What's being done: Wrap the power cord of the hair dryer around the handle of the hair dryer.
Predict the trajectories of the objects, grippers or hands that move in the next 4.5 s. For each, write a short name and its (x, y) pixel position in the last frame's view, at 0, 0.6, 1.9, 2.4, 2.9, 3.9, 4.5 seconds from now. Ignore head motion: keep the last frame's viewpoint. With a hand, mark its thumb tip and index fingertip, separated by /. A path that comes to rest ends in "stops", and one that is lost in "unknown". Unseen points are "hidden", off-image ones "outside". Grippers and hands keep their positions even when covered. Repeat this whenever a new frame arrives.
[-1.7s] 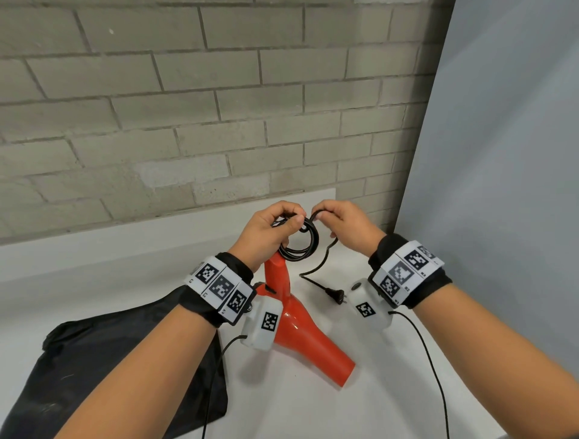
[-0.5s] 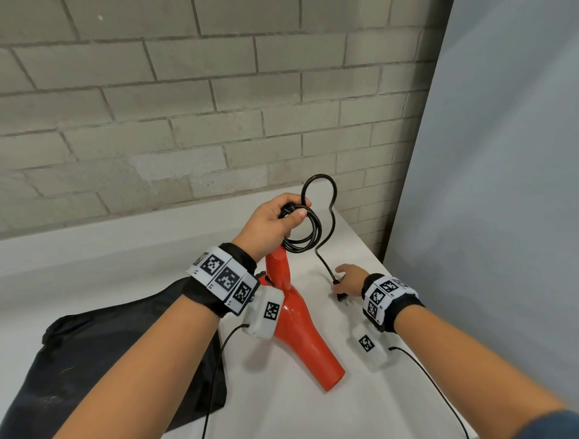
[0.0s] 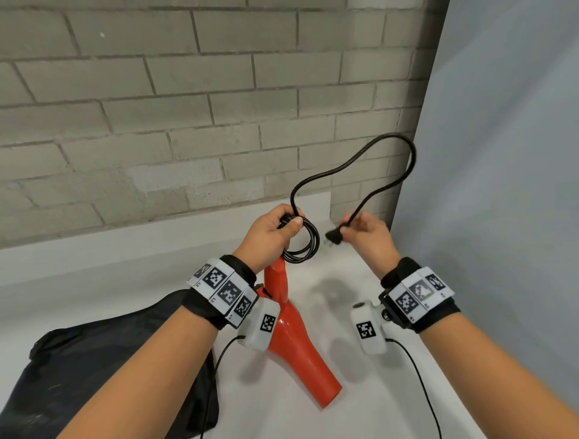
right hand: (343, 232)/(344, 222) (303, 237)/(313, 237) (297, 264)/(285, 248) (307, 261)/(299, 265) (325, 209)/(321, 218) (325, 259)/(327, 250) (340, 234)/(345, 235)

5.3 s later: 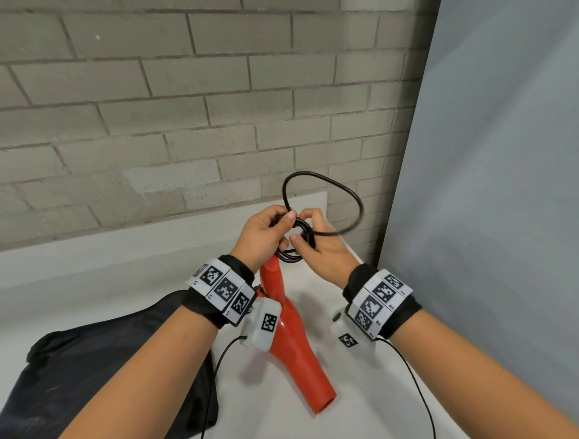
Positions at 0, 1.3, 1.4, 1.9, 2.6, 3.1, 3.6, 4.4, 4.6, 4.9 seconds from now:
left hand: (292, 211)/(297, 216) (298, 224)/(306, 216) (298, 225)/(306, 217) (300, 226)/(308, 211) (305, 223)/(312, 220) (294, 215)/(302, 211) (289, 208)/(296, 205) (302, 219)/(310, 214) (294, 217)/(303, 215) (295, 214)/(311, 214)
right hand: (294, 233)/(295, 223) (306, 256)/(292, 254) (307, 248)/(300, 255) (320, 202)/(311, 207) (326, 265)/(320, 252) (343, 270)/(348, 286) (339, 209)/(347, 208) (308, 228)/(307, 219) (293, 239)/(298, 236) (337, 283)/(341, 297)

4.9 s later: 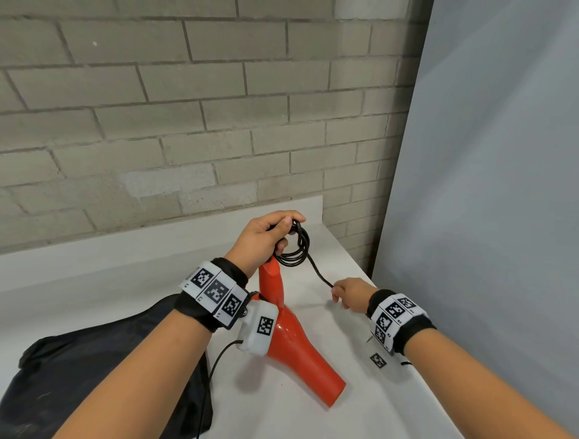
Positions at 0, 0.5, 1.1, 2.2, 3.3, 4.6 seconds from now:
left hand: (289, 217)/(305, 218) (295, 218)/(301, 225) (301, 234)/(310, 225) (283, 214)/(292, 216) (295, 222)/(304, 221) (298, 231)/(299, 228)
right hand: (332, 286)/(335, 300) (304, 246)/(302, 262) (318, 198)/(312, 211) (345, 216)/(342, 216) (296, 237)/(292, 224) (317, 228)/(313, 235)

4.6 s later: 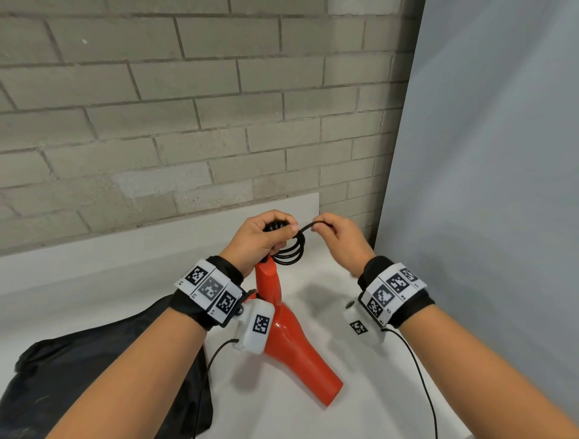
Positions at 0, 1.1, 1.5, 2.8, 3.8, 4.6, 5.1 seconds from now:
left hand: (295, 228)/(296, 225) (282, 213)/(291, 214) (284, 209)/(293, 212) (294, 218)/(304, 209) (303, 235)/(308, 224) (292, 217)/(298, 214) (291, 210)/(302, 213)
right hand: (314, 225)/(310, 231) (330, 254)/(329, 256) (308, 230)/(310, 224) (316, 243)/(306, 247) (318, 210)/(313, 215) (330, 239)/(322, 242) (308, 228)/(309, 224)

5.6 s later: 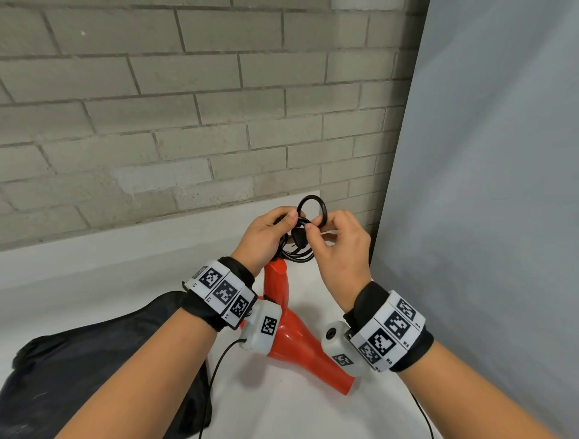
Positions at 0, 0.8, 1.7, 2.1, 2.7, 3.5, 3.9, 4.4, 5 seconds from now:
left hand: (294, 208)/(306, 210) (301, 215)/(313, 213) (311, 230)/(318, 216) (307, 224)/(315, 219) (299, 214)/(310, 214) (306, 214)/(314, 214) (319, 226)/(322, 219) (313, 236)/(318, 219) (313, 233)/(313, 223)
right hand: (308, 223)/(310, 225) (298, 228)/(299, 205) (336, 197)/(332, 200) (331, 210)/(327, 210) (312, 229)/(315, 221) (306, 228)/(316, 232) (304, 237)/(302, 212) (320, 260)/(296, 223) (316, 236)/(307, 232)

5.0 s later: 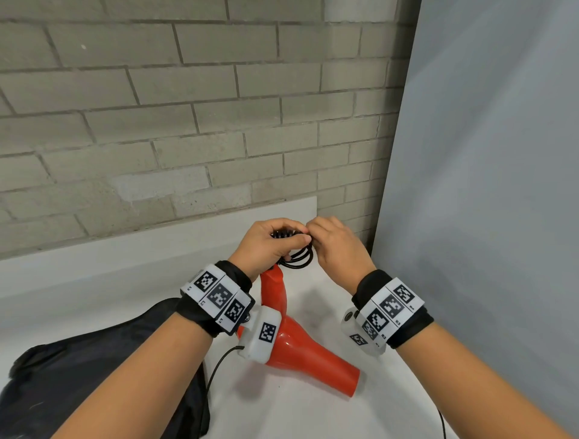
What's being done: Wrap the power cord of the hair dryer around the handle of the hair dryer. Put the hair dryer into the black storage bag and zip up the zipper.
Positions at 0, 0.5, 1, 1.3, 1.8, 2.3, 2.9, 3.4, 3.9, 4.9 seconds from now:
red hair dryer with black power cord: (289, 340) (288, 341) (293, 340) (289, 339) (291, 330) (317, 288) (321, 279) (316, 277) (313, 278) (300, 280)
left hand: (308, 238)/(308, 228) (313, 238)/(311, 242) (309, 236)/(313, 227) (299, 230)/(302, 223) (302, 238)/(306, 228) (294, 307)/(305, 287) (264, 330)/(286, 315) (257, 358)/(280, 343) (258, 357)/(270, 325) (167, 332)/(170, 302)
right hand: (312, 241)/(303, 237) (315, 228)/(312, 224) (327, 225)/(329, 203) (318, 293)/(323, 271) (327, 365)/(323, 337) (338, 333)/(347, 298) (354, 321)/(350, 281) (352, 315)/(345, 277) (352, 316)/(340, 278) (231, 319)/(236, 300)

